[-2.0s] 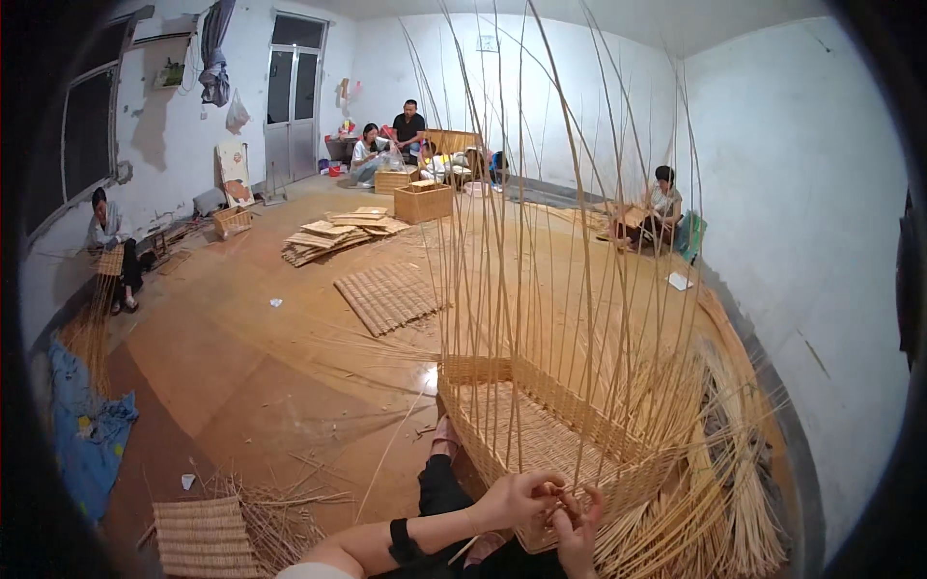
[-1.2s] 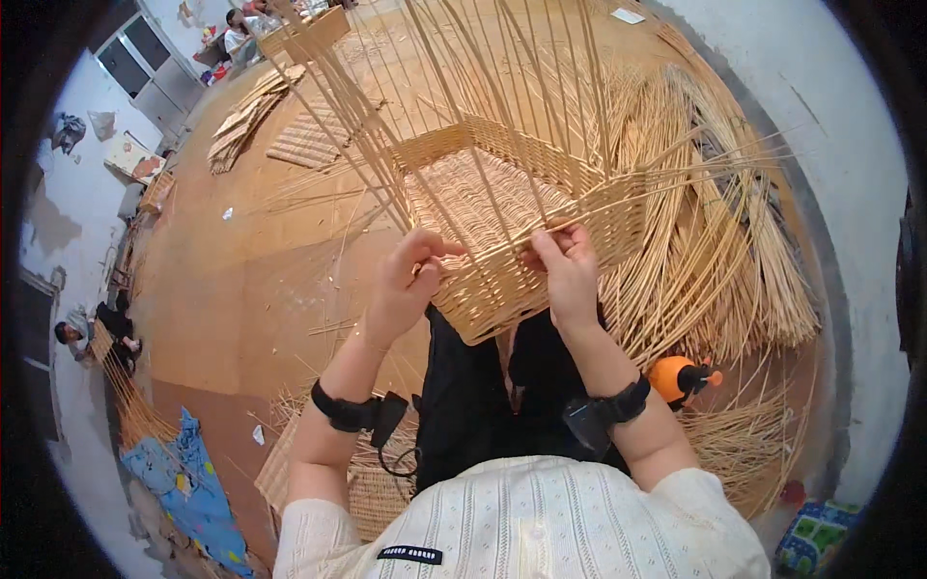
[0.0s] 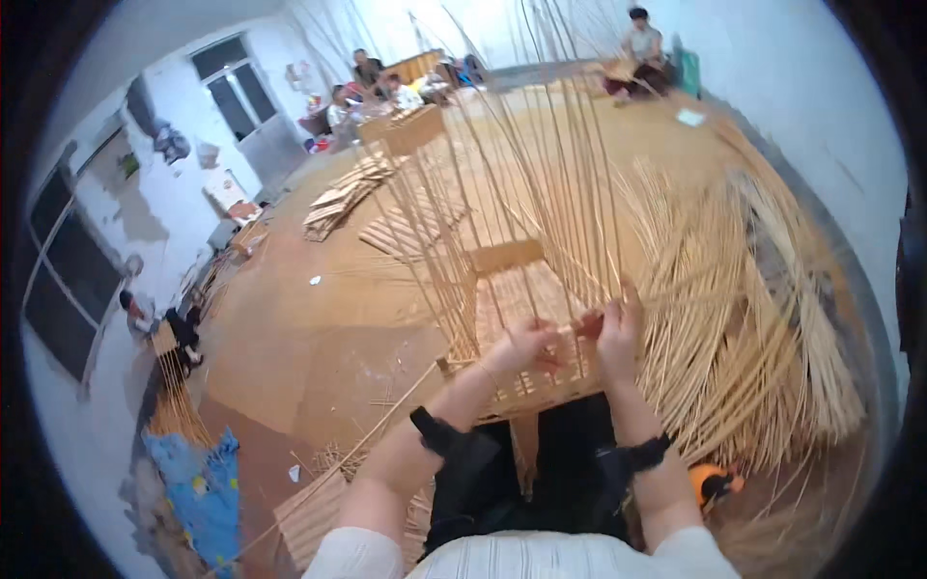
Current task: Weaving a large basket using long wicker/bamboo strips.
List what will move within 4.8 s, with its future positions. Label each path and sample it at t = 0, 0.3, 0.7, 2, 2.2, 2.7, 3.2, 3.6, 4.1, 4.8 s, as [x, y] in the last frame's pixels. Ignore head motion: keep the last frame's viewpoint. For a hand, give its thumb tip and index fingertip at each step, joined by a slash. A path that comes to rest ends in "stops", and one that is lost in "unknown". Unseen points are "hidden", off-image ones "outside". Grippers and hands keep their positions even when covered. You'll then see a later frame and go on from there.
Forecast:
large rectangular wicker basket: [524, 330] [520, 330] [540, 333] [552, 321] [554, 318] [526, 311] [515, 319] [498, 318] [518, 314] [522, 316]
long wicker strip: [348, 456] [348, 456] [348, 456] [401, 460] [400, 448] [441, 434] [562, 384] [518, 421] [539, 426] [541, 281]
left hand: [549, 329]/[548, 330] [542, 336]/[540, 342] [537, 332]/[527, 338] [461, 332]/[467, 322] [497, 313]/[510, 303] [527, 338]/[544, 327] [557, 335]/[569, 323] [518, 333]/[531, 331] [544, 378]/[561, 360] [535, 372]/[544, 354]
right hand: [615, 299]/[618, 278] [553, 277]/[549, 241] [635, 295]/[647, 275] [451, 430]/[441, 402] [416, 430]/[425, 414] [466, 334]/[464, 354] [543, 383]/[531, 368] [537, 382]/[540, 374] [538, 396]/[545, 385] [553, 343]/[557, 363]

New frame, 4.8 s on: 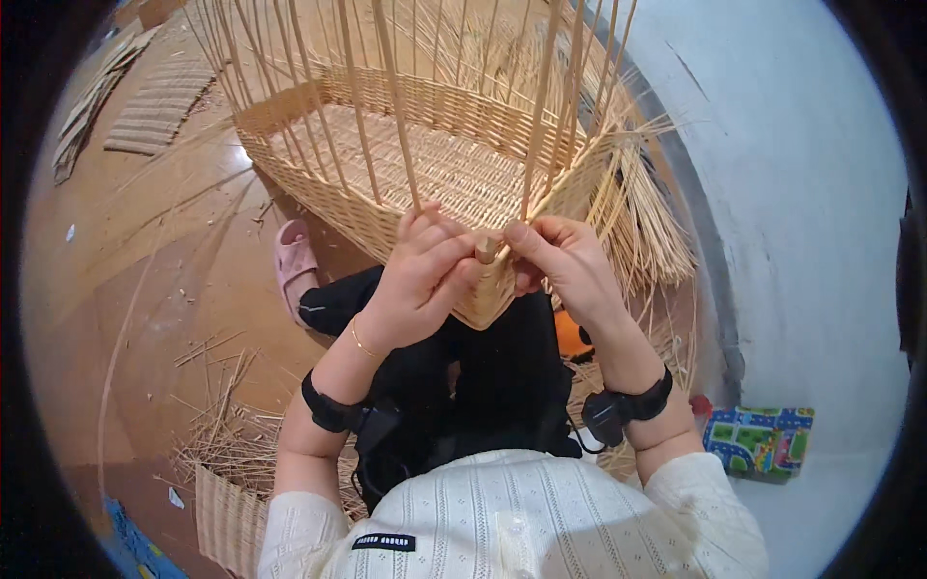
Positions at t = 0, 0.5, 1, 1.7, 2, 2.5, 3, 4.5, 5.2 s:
large rectangular wicker basket: [432, 181] [419, 198] [440, 195] [400, 218] [366, 244] [349, 244] [391, 245] [478, 229] [530, 215]
long wicker strip: [539, 123] [427, 78] hidden hidden hidden hidden hidden hidden hidden
left hand: [485, 274]/[485, 241] [416, 242]/[400, 266] [391, 248]/[379, 256] [257, 262]/[248, 248] [326, 237]/[315, 239] [338, 216]/[324, 248] [456, 169]/[439, 203] [524, 168]/[530, 140] [553, 203]/[555, 146]
right hand: [513, 223]/[503, 251] [427, 149]/[415, 65] [503, 180]/[496, 182] [504, 202]/[487, 182] [507, 186]/[511, 174] [402, 19]/outside [546, 169]/[542, 153] [548, 360]/[540, 360] [480, 377]/[477, 367]

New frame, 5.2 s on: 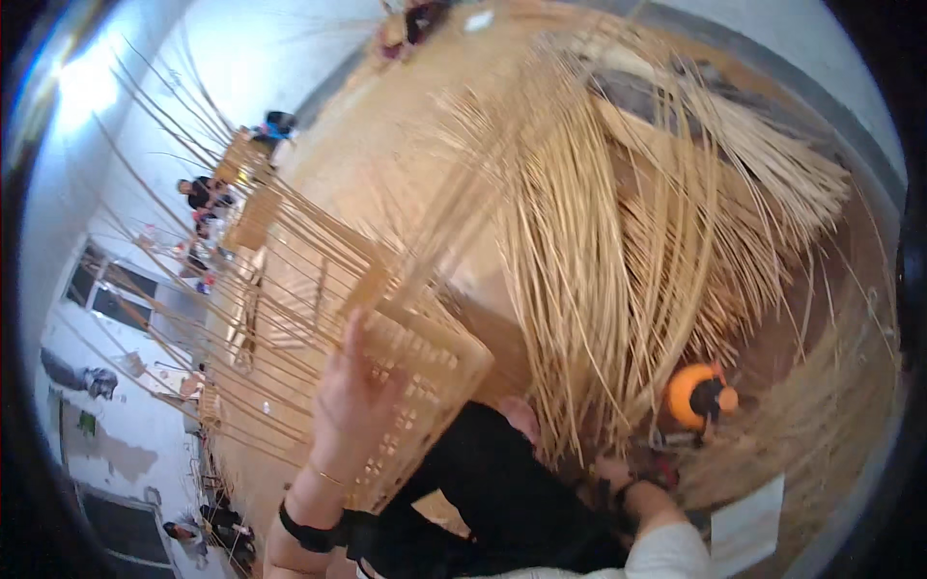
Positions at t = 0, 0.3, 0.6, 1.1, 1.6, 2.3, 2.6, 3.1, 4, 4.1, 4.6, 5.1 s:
large rectangular wicker basket: [398, 384] [361, 399] [346, 421] [344, 449] [358, 424] [349, 423] [349, 426] [358, 424] [310, 453] [296, 453] [317, 416] [373, 362]
yellow tape measure: [596, 475] [597, 479] [596, 464] [479, 472] [452, 433] [459, 435] [461, 434] [474, 425] hidden hidden hidden hidden
left hand: [390, 372]/[352, 317] [387, 416]/[345, 361] [465, 476]/[461, 450] [294, 388]/[282, 374] [300, 357]/[301, 353] [302, 367]/[299, 349] [301, 365]/[300, 348] [302, 337]/[297, 311] [294, 420]/[284, 396] [299, 451]/[288, 433] [358, 531]/[346, 506] [346, 459]/[357, 453]
right hand: [590, 472]/[592, 458] [594, 477]/[596, 468] [592, 476]/[582, 463] [467, 490]/[462, 469] [446, 432]/[448, 422] [453, 434]/[457, 427] [454, 432]/[458, 426] [464, 428]/[462, 415] [405, 398]/[397, 410] [401, 427]/[391, 430] [453, 484]/[441, 469] [440, 464]/[444, 462]

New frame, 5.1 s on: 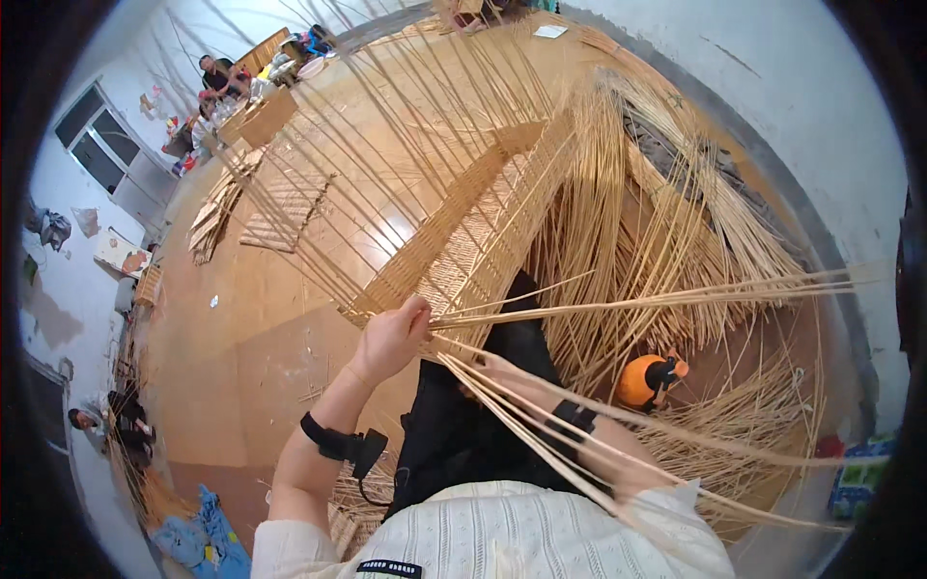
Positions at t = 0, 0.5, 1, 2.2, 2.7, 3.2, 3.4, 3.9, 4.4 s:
large rectangular wicker basket: [471, 246] [446, 251] [448, 248] [474, 241] [451, 243] [431, 258] [425, 258] [424, 240] [421, 246]
left hand: [425, 313]/[427, 315] [393, 329]/[400, 319] [419, 328]/[409, 326] [420, 318]/[407, 322] [386, 295]/[400, 284] [412, 316]/[419, 291] [421, 321]/[415, 299] [410, 319]/[396, 302] [406, 321]/[394, 309]
right hand: [467, 358]/[464, 361] [427, 265]/[423, 264] [456, 270]/[456, 273] [413, 289]/[413, 286] [441, 332]/[440, 314] [431, 317]/[431, 305] [464, 306]/[465, 306] [434, 259]/[442, 238] [460, 237]/[457, 238]

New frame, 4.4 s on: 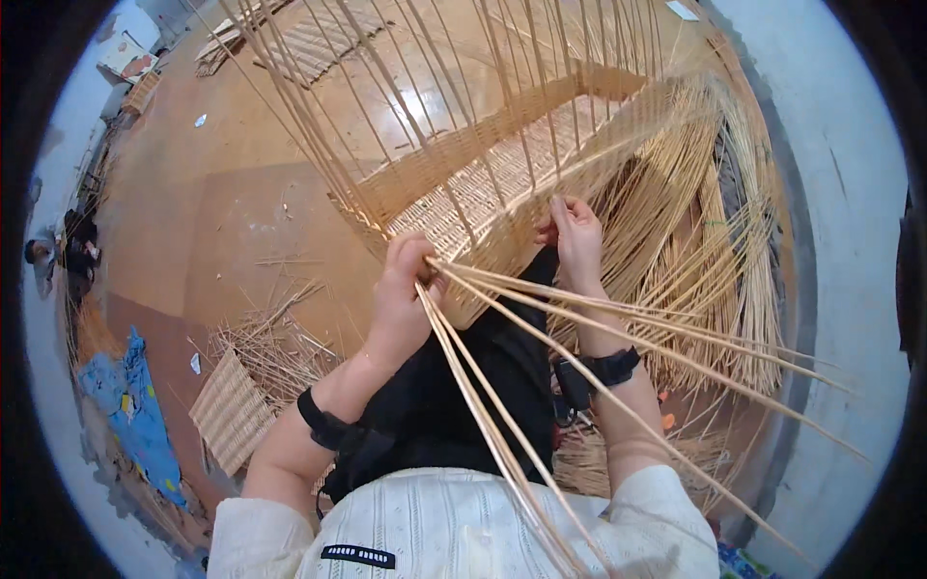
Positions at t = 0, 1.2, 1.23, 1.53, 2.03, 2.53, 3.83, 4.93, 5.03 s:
large rectangular wicker basket: [507, 188] [533, 175] [523, 166] [497, 198] [434, 199] [391, 192] [430, 204] [517, 202] [506, 198]
left hand: [443, 283]/[434, 261] [260, 218]/[260, 193] [250, 226]/[249, 203] [298, 287]/[286, 281] [323, 225]/[326, 221] [349, 227]/[344, 240] [334, 200]/[324, 200] [510, 175]/[506, 188] [506, 174]/[499, 185]
right hand: [555, 197]/[548, 192] [397, 308]/[390, 272] [392, 309]/[383, 276] [434, 258]/[426, 226] [440, 240]/[447, 248] [287, 130]/[244, 101] [488, 193]/[536, 163] [548, 112]/[557, 70] [599, 128]/[613, 103]

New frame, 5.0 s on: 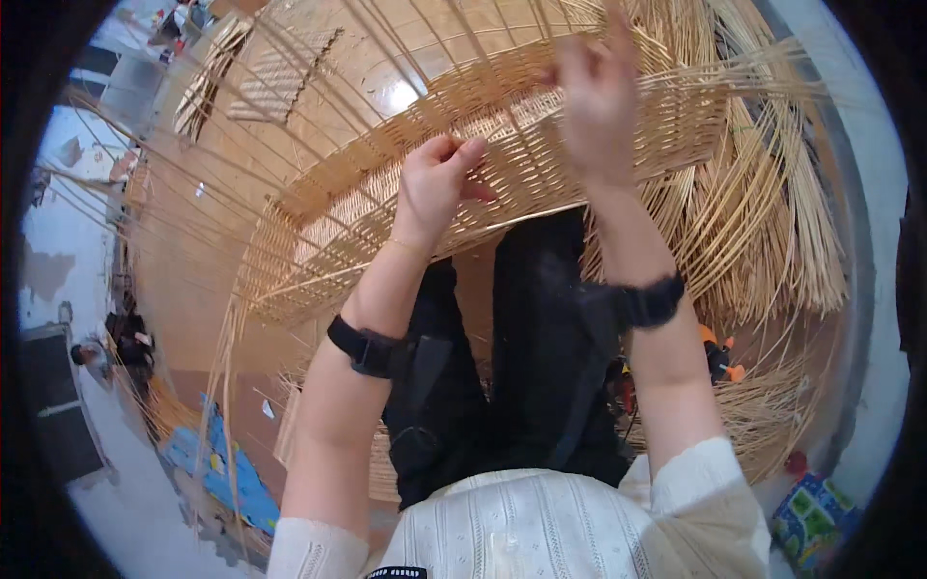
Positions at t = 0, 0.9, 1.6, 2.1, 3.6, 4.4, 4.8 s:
large rectangular wicker basket: [490, 166] [344, 247] [388, 215] [457, 173] [506, 146] [519, 159] [515, 156]
left hand: [479, 140]/[478, 154] [322, 288]/[320, 293] [343, 271]/[346, 250] [356, 245]/[354, 240] [397, 196]/[394, 195] [485, 131]/[483, 134] [473, 146]/[467, 131]
right hand: [561, 47]/[569, 12] [317, 248]/[297, 214] [419, 200]/[425, 187] [273, 184]/[238, 130] [418, 127]/[421, 76] [459, 43]/[450, 10] [646, 112]/[634, 108]

